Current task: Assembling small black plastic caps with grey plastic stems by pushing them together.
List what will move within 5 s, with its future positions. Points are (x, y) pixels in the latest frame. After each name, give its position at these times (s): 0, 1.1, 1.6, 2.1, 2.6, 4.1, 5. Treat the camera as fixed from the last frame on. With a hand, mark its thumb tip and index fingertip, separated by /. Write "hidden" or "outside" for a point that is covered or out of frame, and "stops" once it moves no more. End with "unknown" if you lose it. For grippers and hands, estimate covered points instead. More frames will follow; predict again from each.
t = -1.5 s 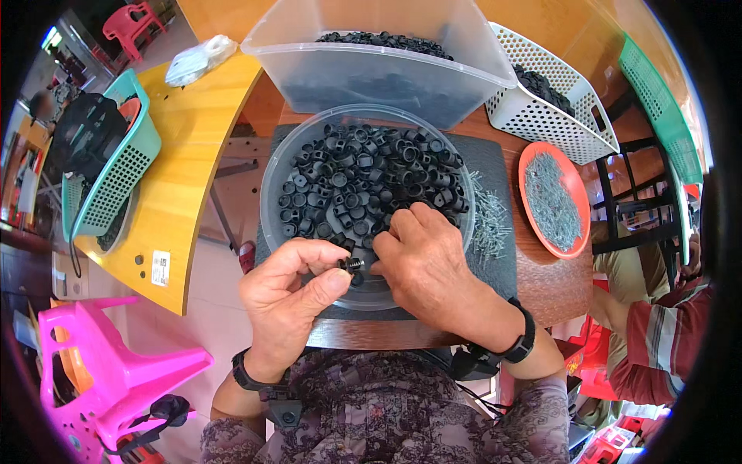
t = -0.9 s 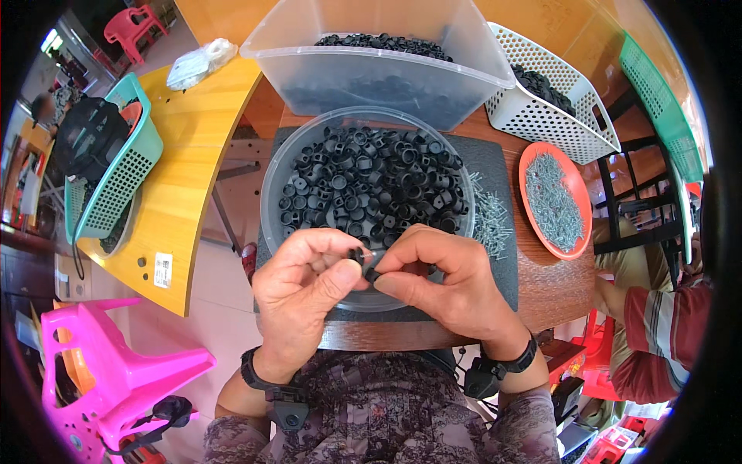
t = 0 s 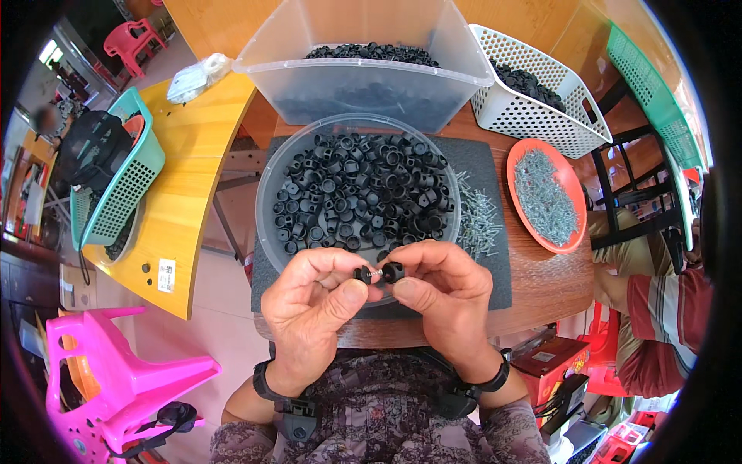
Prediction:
small black plastic plunger cap: (363, 275) (388, 319) (386, 327) (378, 332) (382, 331) (401, 310) (401, 299)
black plastic ring cap: (392, 273) (399, 314) (399, 315) (388, 326) (389, 327) (406, 309) (404, 298)
left hand: (360, 288)/(356, 260) (387, 332)/(375, 312) (391, 337)/(376, 323) (387, 345)/(371, 318) (392, 347)/(380, 317) (410, 327)/(399, 303) (409, 311)/(395, 288)
right hand: (394, 288)/(397, 254) (409, 326)/(411, 294) (410, 326)/(408, 297) (400, 334)/(400, 312) (405, 332)/(401, 311) (410, 311)/(410, 302) (409, 302)/(412, 288)

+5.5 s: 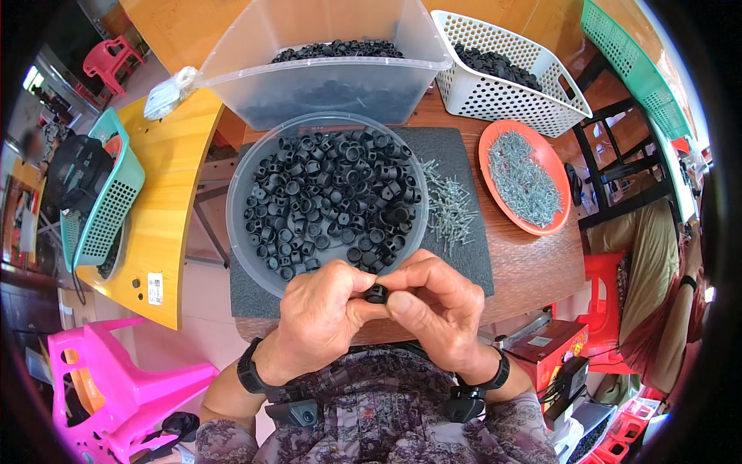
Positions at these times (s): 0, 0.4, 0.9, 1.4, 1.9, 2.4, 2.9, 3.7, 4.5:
small black plastic plunger cap: (374, 295) (378, 295) (379, 308) (380, 292) (382, 286) (441, 257) hidden hidden hidden
black plastic ring cap: (378, 293) (381, 295) (382, 308) (383, 291) (386, 286) (442, 256) hidden hidden hidden
left hand: (391, 310)/(367, 285) (388, 308)/(369, 283) (387, 312)/(372, 291) (396, 311)/(370, 280) (398, 310)/(371, 276) (326, 289)/(310, 274) (316, 265)/(329, 238) (317, 239)/(320, 218) (318, 238)/(316, 237)
right hand: (387, 302)/(386, 284) (393, 316)/(390, 279) (372, 329)/(390, 296) (388, 313)/(388, 274) (399, 279)/(383, 269) (450, 255)/(447, 239) (519, 81)/(517, 83) (519, 111)/(517, 101) (500, 194)/(499, 185)

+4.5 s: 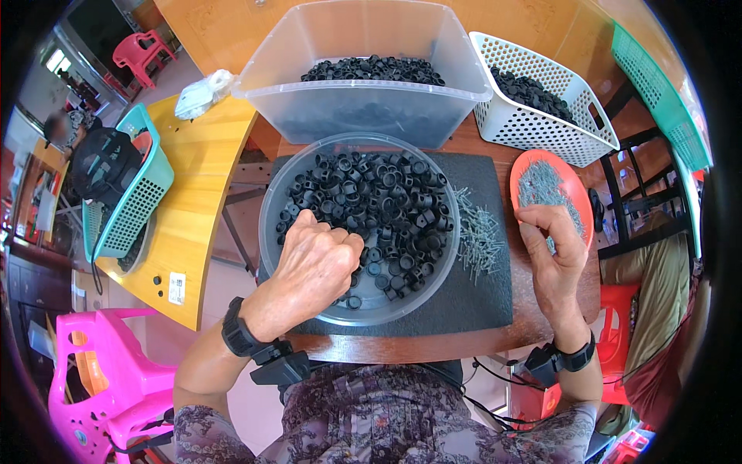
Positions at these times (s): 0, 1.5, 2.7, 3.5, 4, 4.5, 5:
small black plastic plunger cap: hidden (359, 299) (360, 300) (372, 308) (376, 309) (367, 324) (326, 290)
small grey spring stem: hidden hidden (471, 274) (386, 304) (382, 308) (358, 298) (336, 288)
left hand: (348, 257)/(347, 256) (357, 310)/(358, 276) (363, 308)/(350, 285) (368, 323)/(366, 292) (371, 321)/(369, 291) (370, 333)/(366, 311) (327, 298)/(316, 278)
right hand: (528, 227)/(528, 219) (381, 304)/(380, 290) (477, 284)/(481, 273) (398, 314)/(401, 300) (393, 312)/(397, 298) (390, 333)/(382, 314) (379, 263)/(367, 250)

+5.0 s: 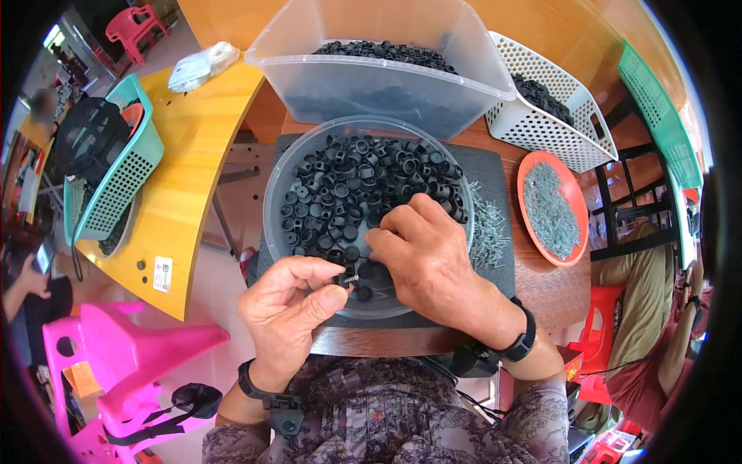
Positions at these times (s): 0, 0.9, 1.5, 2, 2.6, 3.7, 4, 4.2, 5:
small black plastic plunger cap: (342, 281) (353, 286) (369, 291) (380, 293) (379, 293) (380, 292) (382, 292) stops
small grey spring stem: (352, 278) (362, 285) (380, 289) hidden hidden hidden hidden hidden hidden
black plastic ring cap: hidden (371, 287) (393, 283) (394, 286) (392, 285) (391, 285) (391, 285) (391, 284) (391, 290)
left hand: (345, 290)/(329, 267) (351, 298)/(344, 271) (371, 302)/(355, 275) (384, 305)/(366, 282) (390, 308)/(369, 283) (391, 303)/(370, 283) (393, 308)/(370, 284) (392, 307)/(370, 280) (401, 311)/(380, 274)
right hand: (390, 253)/(381, 239) (380, 299)/(382, 277) (402, 292)/(399, 263) (405, 293)/(396, 265) (403, 293)/(395, 265) (401, 290)/(393, 266) (402, 289)/(396, 267) (402, 290)/(397, 268) (399, 295)/(398, 278)

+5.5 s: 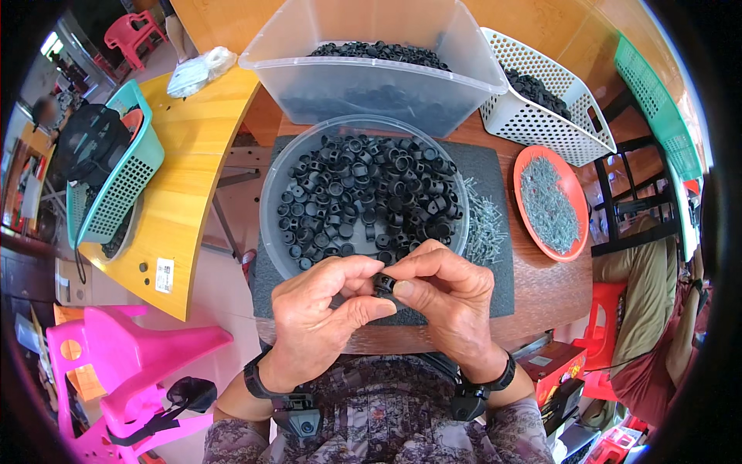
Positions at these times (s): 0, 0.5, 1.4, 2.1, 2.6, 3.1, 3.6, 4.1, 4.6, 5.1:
small black plastic plunger cap: hidden hidden hidden hidden hidden (371, 247) (374, 265) (372, 272) (384, 282) (370, 281)
left hand: (394, 306)/(376, 267) (397, 303)/(380, 271) (406, 302)/(380, 279) (349, 276)/(342, 251) (368, 260)/(379, 242) (369, 255)/(366, 243) (371, 270)/(370, 257) (376, 278)/(373, 261) (382, 296)/(379, 269) (375, 291)/(360, 268)
right hand: (394, 289)/(390, 275) (397, 285)/(394, 273) (401, 289)/(402, 277) (547, 145)/(542, 149) (552, 84)/(559, 74) (508, 215)/(512, 197) (391, 276)/(395, 256) (388, 278)/(389, 262) (395, 276)/(395, 261) (377, 277)/(384, 269)

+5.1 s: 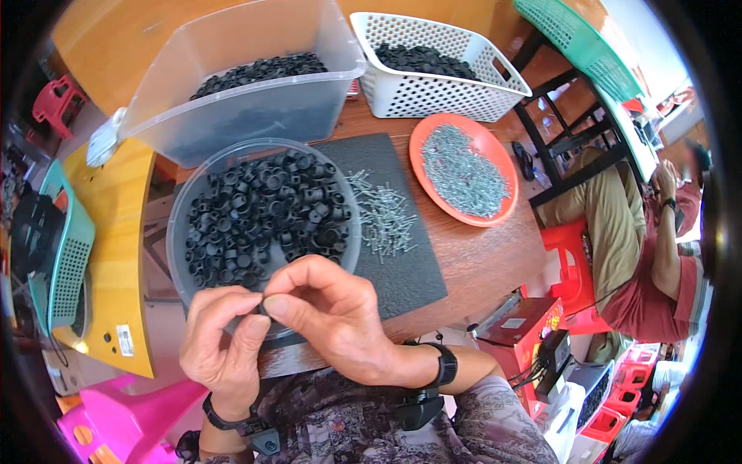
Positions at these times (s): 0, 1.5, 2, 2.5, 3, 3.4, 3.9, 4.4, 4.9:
small black plastic plunger cap: (262, 307) (281, 317) (286, 317) (289, 329) (247, 310) stops
small grey spring stem: hidden (307, 307) (291, 315) (273, 311) (258, 308) stops
black plastic ring cap: hidden hidden hidden hidden hidden hidden (267, 284) (264, 294) (268, 306)
left hand: (270, 316)/(249, 297) (281, 327)/(270, 299) (288, 330)/(274, 301) (290, 341)/(282, 315) (247, 318)/(237, 298) (239, 319)/(232, 298) (242, 317)/(234, 296) (245, 322)/(232, 298) (236, 323)/(235, 299)
right hand: (268, 303)/(273, 293) (320, 314)/(315, 300) (303, 318)/(300, 306) (314, 335)/(296, 318) (319, 279)/(304, 262) (304, 291)/(304, 282) (285, 286)/(275, 276) (278, 305)/(272, 285) (278, 317)/(271, 295)

